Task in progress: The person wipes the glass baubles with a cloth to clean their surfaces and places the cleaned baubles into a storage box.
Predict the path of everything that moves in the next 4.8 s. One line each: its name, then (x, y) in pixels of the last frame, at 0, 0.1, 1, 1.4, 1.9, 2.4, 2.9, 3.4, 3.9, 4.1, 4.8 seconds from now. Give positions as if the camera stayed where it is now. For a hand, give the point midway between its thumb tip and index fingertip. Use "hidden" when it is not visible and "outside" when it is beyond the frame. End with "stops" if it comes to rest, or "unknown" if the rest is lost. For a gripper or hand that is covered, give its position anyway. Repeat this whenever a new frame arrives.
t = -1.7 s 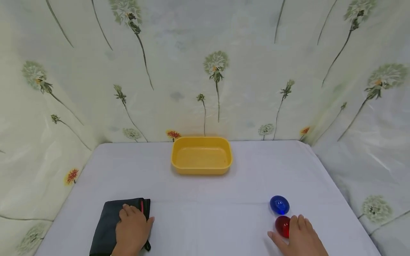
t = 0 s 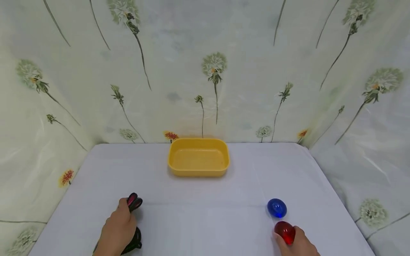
dark gray cleaning cloth: (133, 222) (141, 226) (194, 205) (195, 204) (189, 204) (187, 206) stops
red glass bauble: (285, 233) (280, 230) (228, 200) (212, 196) (200, 200) (199, 205) (200, 201) stops
left hand: (140, 205) (148, 199) (185, 184) (198, 185) (201, 189) (202, 191) (201, 190) stops

